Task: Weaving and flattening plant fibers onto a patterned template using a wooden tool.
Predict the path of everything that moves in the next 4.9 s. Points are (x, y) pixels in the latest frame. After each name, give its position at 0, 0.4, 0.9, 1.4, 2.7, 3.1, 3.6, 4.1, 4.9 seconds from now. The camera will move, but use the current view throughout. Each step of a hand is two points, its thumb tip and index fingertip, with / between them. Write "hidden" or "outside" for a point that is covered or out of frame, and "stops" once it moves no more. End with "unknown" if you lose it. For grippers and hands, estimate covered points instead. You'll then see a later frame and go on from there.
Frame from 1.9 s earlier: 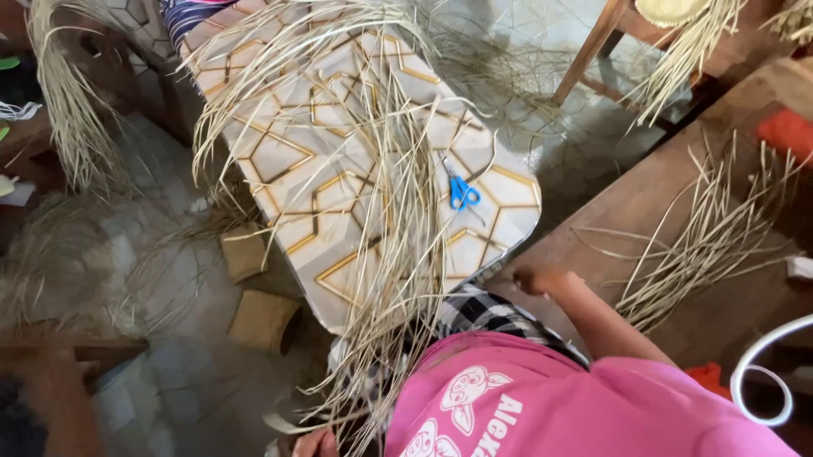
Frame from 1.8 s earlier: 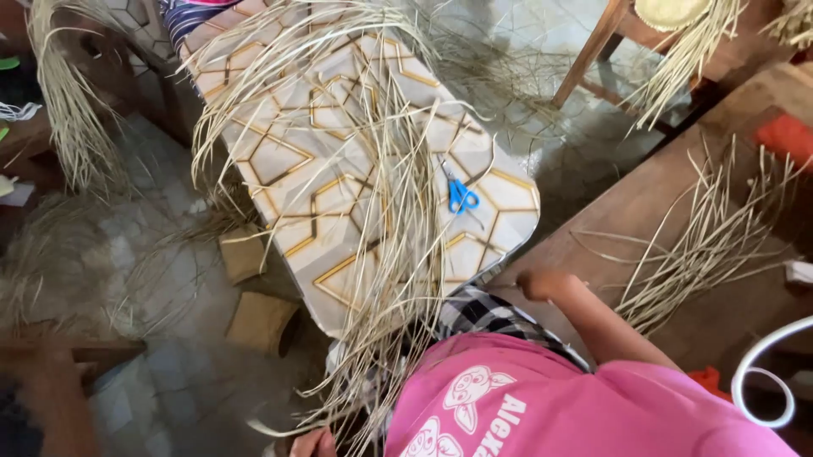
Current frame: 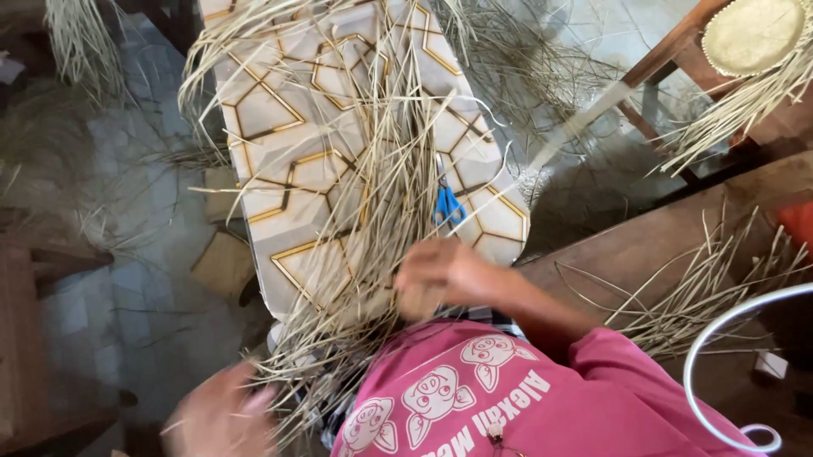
flat wooden stick: (418, 294) (415, 270) (339, 337) (427, 196) (371, 211) (343, 226) (368, 142) (387, 299) (371, 307)
long pale fiber strip: hidden hidden (371, 265) (370, 256) (354, 208) (352, 224) (373, 218) (349, 237) (347, 315)
left hand: (266, 390)/(265, 358) (294, 359)/(304, 344) (308, 351)/(319, 335) (311, 324)/(324, 308) (338, 226)/(339, 230) (346, 259)/(346, 254) (366, 291)/(371, 293) (342, 271)/(348, 272) (341, 334)/(351, 344)
right hand: (408, 292)/(401, 286) (412, 255)/(394, 260) (348, 319)/(331, 320) (407, 192)/(403, 196) (366, 219)/(366, 209) (344, 234)/(347, 228) (366, 157)/(384, 159) (355, 279)/(363, 256) (340, 297)/(350, 297)

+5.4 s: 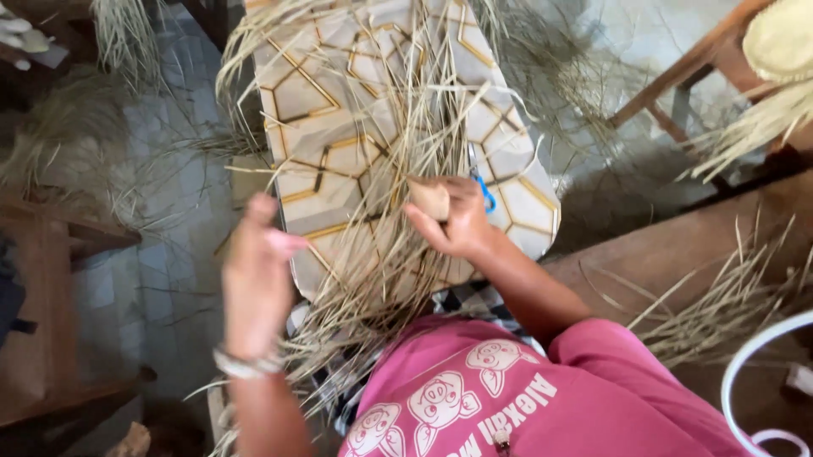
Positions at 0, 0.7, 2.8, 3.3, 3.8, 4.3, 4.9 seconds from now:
flat wooden stick: (429, 199) (411, 224) (365, 256) (411, 156) (401, 188) (344, 250) (451, 81)
long pale fiber strip: (413, 171) hidden (365, 273) (369, 207) (378, 236) (345, 263) (394, 221)
left hand: (296, 242)/(282, 208) (174, 48)/(151, 29) (368, 297)/(369, 294) (339, 272)/(350, 277) (367, 287)/(378, 294) (351, 277)/(348, 276) (350, 337)/(355, 335)
right hand: (407, 213)/(410, 202) (404, 229)/(421, 236) (358, 250)/(361, 255) (400, 170)/(398, 161) (380, 176)/(405, 190) (335, 247)/(345, 206) (431, 94)/(441, 113)

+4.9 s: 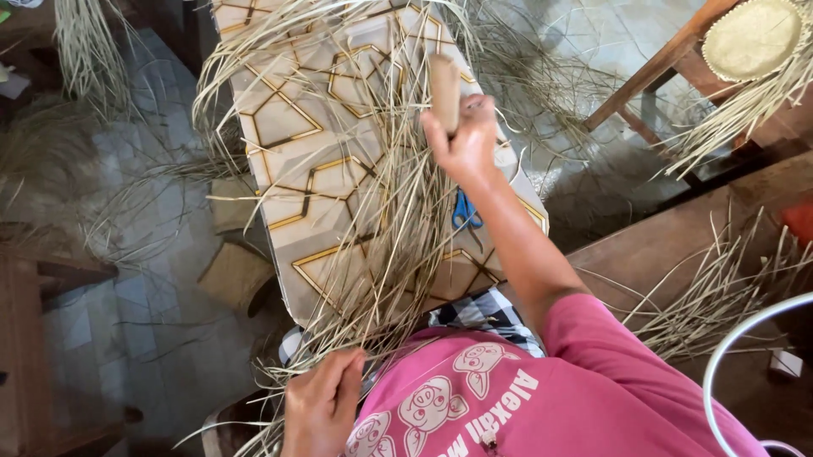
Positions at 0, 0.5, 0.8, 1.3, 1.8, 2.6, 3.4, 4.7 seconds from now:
flat wooden stick: (445, 99) (361, 309) (387, 230) (513, 120) (451, 151) (301, 197) (508, 47) (406, 186)
long pale fiber strip: (396, 241) (352, 296) (356, 271) (421, 213) (379, 304) (363, 279) (438, 206) (401, 243)
left hand: (359, 363)/(364, 361) (332, 332)/(346, 318) (370, 312)/(359, 295) (346, 310)/(354, 304) (310, 330)/(322, 320) (389, 353)/(398, 349) (350, 317)/(358, 307) (394, 271)/(402, 280)
right hand: (426, 112)/(435, 129) (365, 286)/(359, 293) (375, 281)/(374, 270) (459, 150)/(460, 156) (425, 199)/(424, 201) (312, 215)/(339, 211) (502, 66)/(503, 71) (391, 194)/(400, 199)

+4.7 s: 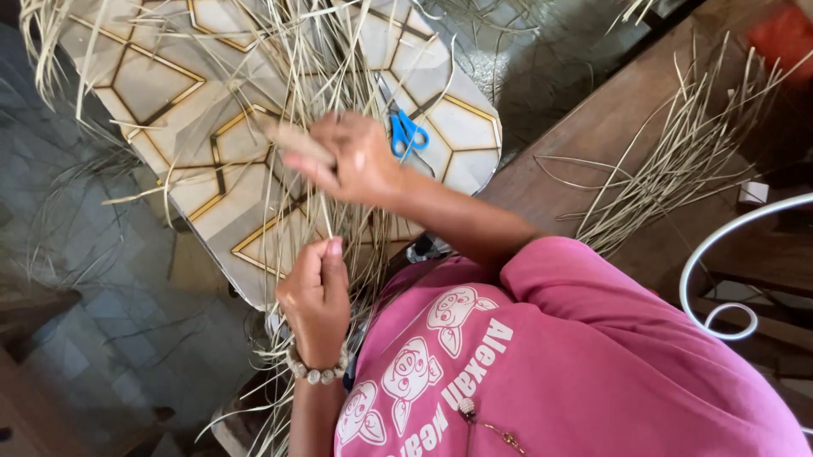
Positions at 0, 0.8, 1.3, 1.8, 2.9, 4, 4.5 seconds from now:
flat wooden stick: (302, 143) (298, 298) (279, 116) (283, 323) (245, 318) (279, 215) (264, 93)
long pale fiber strip: (325, 213) (304, 301) (297, 242) (288, 310) (277, 306) (301, 211) (296, 184)
left hand: (330, 245)/(344, 251) (313, 290)/(297, 278) (303, 330)/(322, 330) (275, 321)/(272, 329) (287, 319)/(296, 323) (315, 238)/(336, 250) (306, 258)/(320, 256)
right hand: (282, 163)/(306, 160) (287, 296)/(268, 278) (264, 120)/(275, 119) (273, 319)/(255, 297) (269, 317)/(276, 299) (300, 221)/(317, 211) (251, 74)/(239, 69)

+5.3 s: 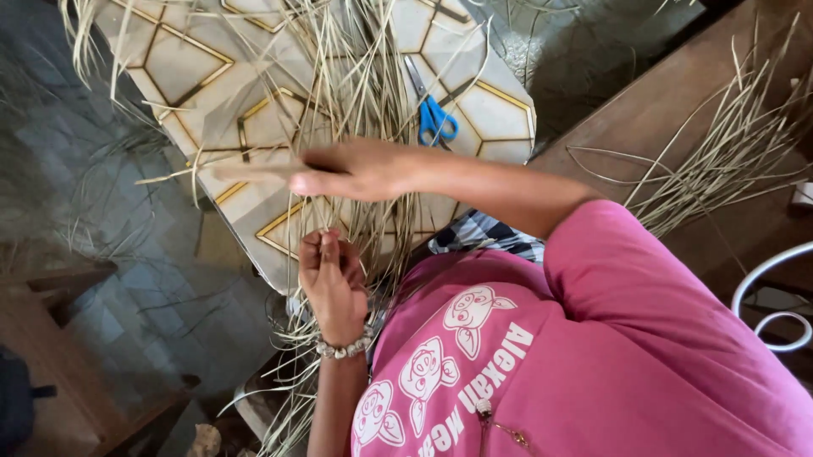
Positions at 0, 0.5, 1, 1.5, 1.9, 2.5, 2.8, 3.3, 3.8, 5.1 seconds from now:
flat wooden stick: (273, 174) (345, 222) (360, 175) (343, 166) (349, 119) (370, 156) (360, 215) (356, 144) (363, 89) (338, 220)
long pale fiber strip: (325, 203) (330, 164) (329, 185) (339, 162) (338, 107) (323, 173) (331, 170) (338, 131) (344, 104) (319, 175)
left hand: (320, 235)/(329, 236) (325, 216)/(328, 218) (326, 228)/(333, 221) (334, 234)/(340, 227) (334, 248)/(341, 251) (320, 232)/(326, 227) (325, 222)/(328, 221) (332, 242)/(342, 235) (339, 262)/(343, 268) (326, 248)/(325, 252)
right hand: (295, 200)/(302, 187) (343, 229)/(320, 217) (352, 191)/(324, 183) (354, 172)/(337, 162) (357, 124)/(334, 112) (358, 136)/(330, 144) (365, 221)/(326, 206) (368, 159)/(337, 138) (366, 102)/(344, 69) (352, 231)/(315, 209)

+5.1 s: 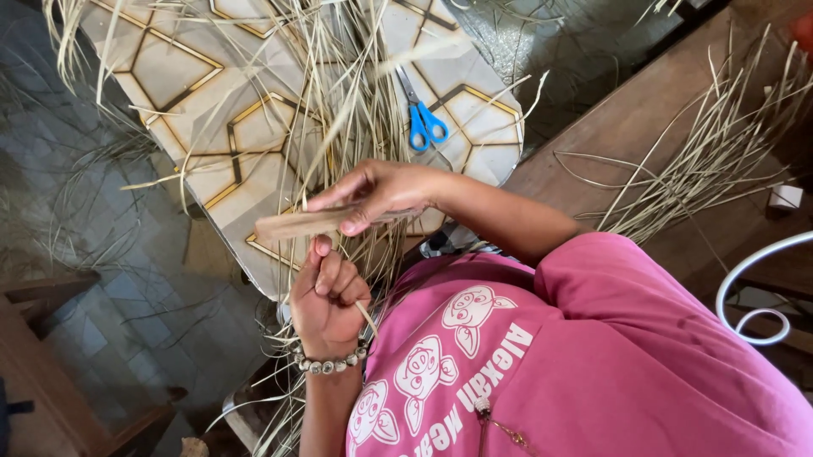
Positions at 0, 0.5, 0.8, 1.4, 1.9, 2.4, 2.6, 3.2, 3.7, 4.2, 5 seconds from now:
flat wooden stick: (330, 222) (322, 189) (320, 172) (320, 132) (332, 66) (324, 201) (361, 132) (350, 173) (376, 79) (347, 178) (340, 201)
long pale fiber strip: (311, 178) (300, 165) (296, 153) (295, 129) (306, 166) (308, 179) (303, 170) (327, 166) (346, 149) (330, 161) (323, 137)
left hand: (319, 250)/(318, 254) (316, 254)/(317, 258) (318, 257)/(320, 262) (319, 260)/(321, 265) (310, 260)/(321, 264) (310, 247)/(325, 242) (304, 253)/(319, 244) (322, 257)/(339, 253) (327, 290)/(338, 291) (314, 219)/(312, 196) (316, 202)/(327, 202)
right hand: (345, 233)/(307, 211) (331, 199)/(296, 176) (330, 180)/(296, 160) (327, 142)/(296, 119) (326, 81)/(303, 61) (345, 211)/(308, 187) (354, 159)/(309, 127) (363, 187)/(327, 159) (382, 99)/(359, 61) (365, 193)/(321, 163) (354, 211)/(313, 186)

